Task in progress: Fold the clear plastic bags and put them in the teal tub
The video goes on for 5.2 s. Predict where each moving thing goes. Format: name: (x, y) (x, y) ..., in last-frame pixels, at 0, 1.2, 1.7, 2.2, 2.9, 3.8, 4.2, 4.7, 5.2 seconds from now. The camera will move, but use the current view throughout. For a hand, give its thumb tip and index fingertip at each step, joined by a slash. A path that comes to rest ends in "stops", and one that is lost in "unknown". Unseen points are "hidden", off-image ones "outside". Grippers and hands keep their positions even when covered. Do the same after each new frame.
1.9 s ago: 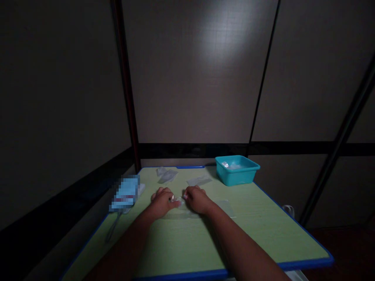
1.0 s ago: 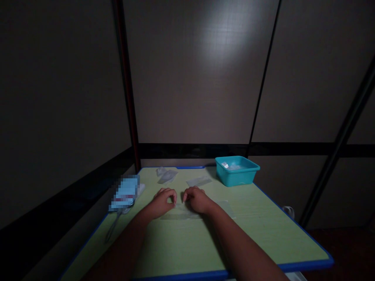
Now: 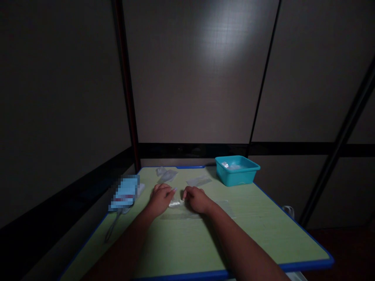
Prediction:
clear plastic bag: (196, 211) (195, 211) (196, 211) (195, 211) (194, 208) (214, 211) (215, 211) (195, 210) (194, 210)
right hand: (190, 200)/(183, 199) (189, 198)/(183, 202) (185, 187)/(183, 189) (186, 185)/(183, 190) (187, 184)/(184, 189) (179, 220)/(174, 201) (181, 218)/(180, 197) (207, 208)/(209, 194) (210, 210)/(212, 196)

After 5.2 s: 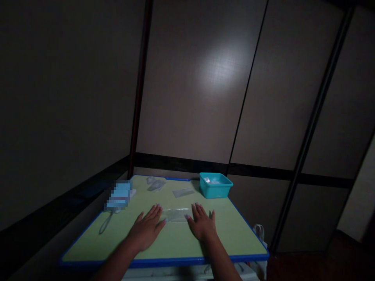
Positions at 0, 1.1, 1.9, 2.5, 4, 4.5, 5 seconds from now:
clear plastic bag: (176, 215) (182, 215) (182, 216) (183, 214) (185, 216) stops
left hand: (165, 222)/(163, 208) (175, 226)/(177, 210) unknown
right hand: (190, 215)/(193, 204) (201, 206)/(204, 203) (197, 209)/(201, 209) (201, 210)/(203, 213) (209, 216)/(208, 220) (215, 222)/(209, 219) (212, 223)/(206, 218)

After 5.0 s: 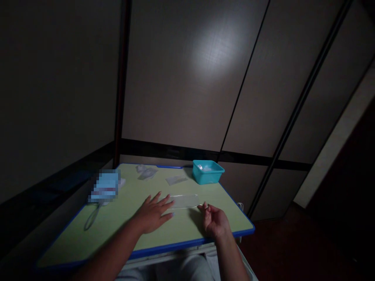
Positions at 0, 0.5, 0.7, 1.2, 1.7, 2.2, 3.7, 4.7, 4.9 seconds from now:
clear plastic bag: (182, 201) (180, 201) (180, 201) (179, 201) (179, 201) (178, 200) (154, 199) (157, 199) (157, 198)
right hand: (207, 207)/(202, 203) (192, 208)/(191, 203) (189, 206)/(189, 201) (197, 199)/(196, 199) unknown

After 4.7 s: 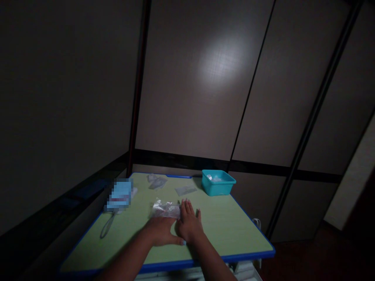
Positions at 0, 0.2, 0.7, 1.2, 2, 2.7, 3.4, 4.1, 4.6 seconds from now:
clear plastic bag: (166, 210) (167, 209) (168, 208) (169, 209) (173, 214) (173, 212) (168, 213) (165, 214) (165, 212)
left hand: (182, 246)/(182, 214) (182, 244)/(181, 212) (182, 239)/(178, 216) (160, 194)/(161, 201) (178, 204)/(177, 205) (181, 205)/(180, 205) (168, 209)/(169, 207) (159, 238)/(165, 226) (183, 222)/(181, 206)
right hand: (181, 221)/(183, 201) (181, 220)/(183, 201) (182, 221)/(185, 202) (181, 218)/(184, 201) (180, 217)/(182, 202) (181, 219)/(177, 215) (176, 220)/(171, 208) (169, 223)/(173, 207) (171, 225)/(174, 205)

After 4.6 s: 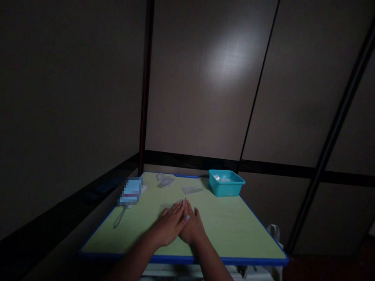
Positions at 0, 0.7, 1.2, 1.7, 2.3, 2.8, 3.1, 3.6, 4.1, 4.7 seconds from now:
clear plastic bag: (169, 209) (174, 211) (177, 212) (181, 212) (182, 214) (184, 208) (185, 211) (193, 218) (192, 217) (188, 220)
left hand: (185, 219)/(185, 204) (182, 215)/(182, 203) (173, 212)/(173, 199) (176, 216)/(179, 207) (183, 229)/(184, 205) (183, 212)/(185, 212) (180, 214)/(180, 210) (188, 216)/(191, 207) (186, 221)/(187, 220) (184, 217)/(184, 218)
right hand: (175, 222)/(178, 204) (175, 220)/(180, 204) (183, 220)/(186, 204) (189, 230)/(186, 224) (188, 229)/(184, 222) (195, 184)/(190, 198) (200, 189)/(197, 203) (201, 211)/(202, 214) (198, 221)/(198, 213) (194, 227)/(193, 210)

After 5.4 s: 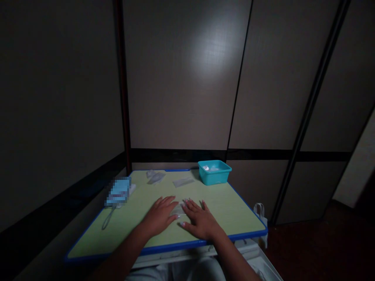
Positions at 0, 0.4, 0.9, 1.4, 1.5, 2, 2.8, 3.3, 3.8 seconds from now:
clear plastic bag: (179, 211) (192, 206) (189, 208) (186, 208) (185, 207) (185, 209) (184, 207) stops
left hand: (177, 217)/(180, 205) (190, 214)/(189, 200) (189, 218)/(188, 202) (187, 219)/(184, 201) stops
right hand: (183, 224)/(182, 204) (201, 201)/(199, 193) (198, 201)/(202, 202) (195, 203)/(199, 204) (195, 202)/(199, 204) (194, 203)/(199, 204) (191, 200)/(194, 203) stops

